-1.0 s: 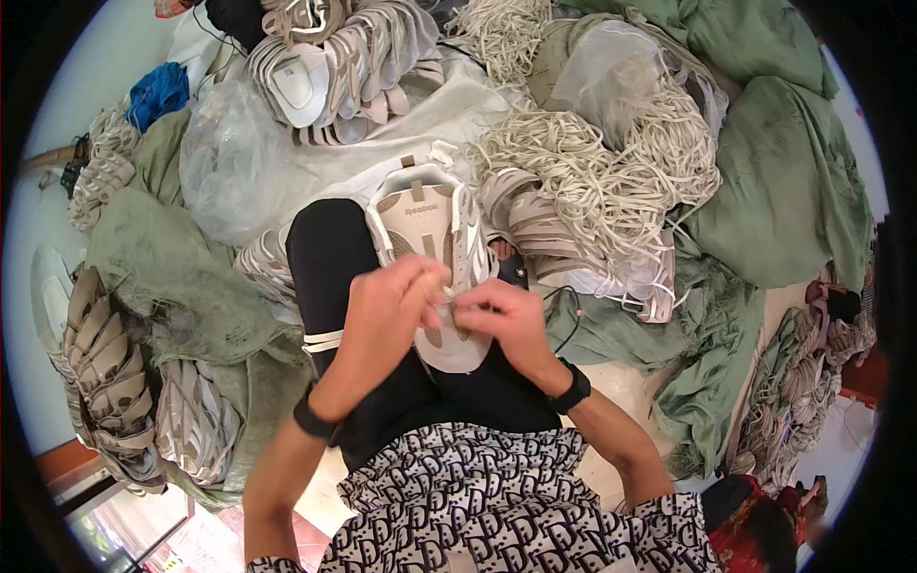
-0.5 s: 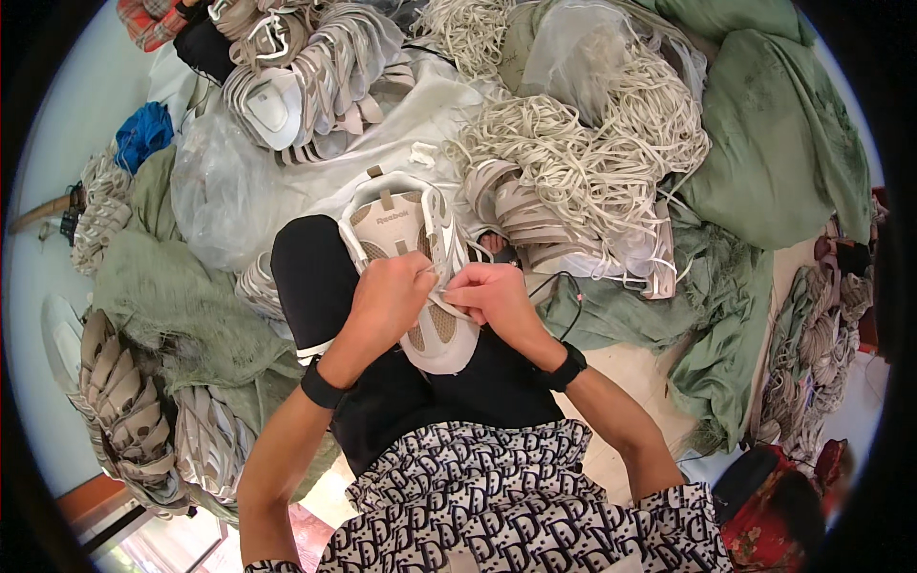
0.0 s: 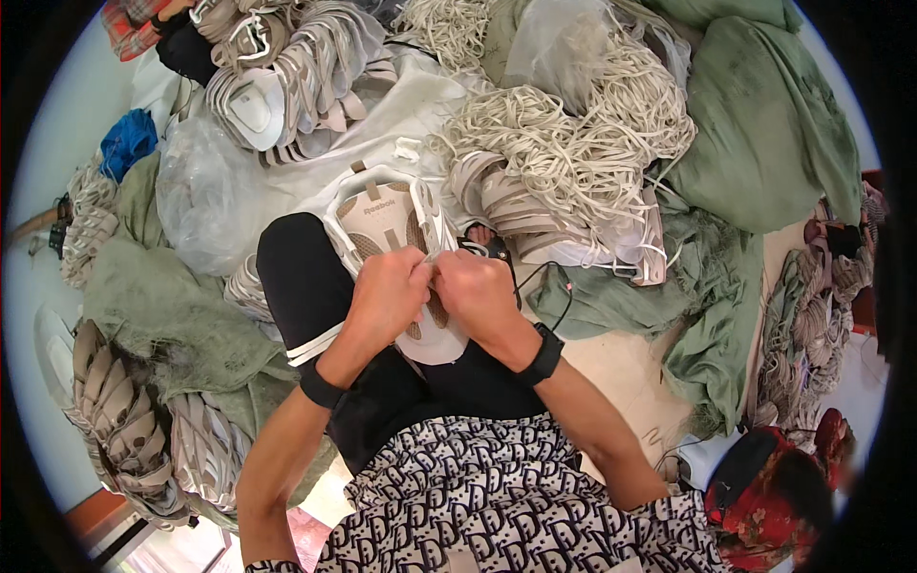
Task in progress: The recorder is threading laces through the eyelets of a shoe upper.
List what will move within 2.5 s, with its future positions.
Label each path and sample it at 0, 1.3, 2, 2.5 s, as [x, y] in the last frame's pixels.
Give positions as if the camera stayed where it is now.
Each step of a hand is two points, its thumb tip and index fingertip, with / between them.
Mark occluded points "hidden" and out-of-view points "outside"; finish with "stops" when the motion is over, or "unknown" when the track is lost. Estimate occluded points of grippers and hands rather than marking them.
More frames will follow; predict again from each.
cream shoelace: [431, 266] [430, 278] [435, 273] [417, 279]
left hand: [424, 264]/[423, 284] [416, 262]/[431, 267] [418, 267]/[413, 262] [388, 254]/[406, 243]
right hand: [441, 275]/[449, 275] [450, 273]/[455, 267] [449, 270]/[459, 267] [428, 258]/[434, 265]

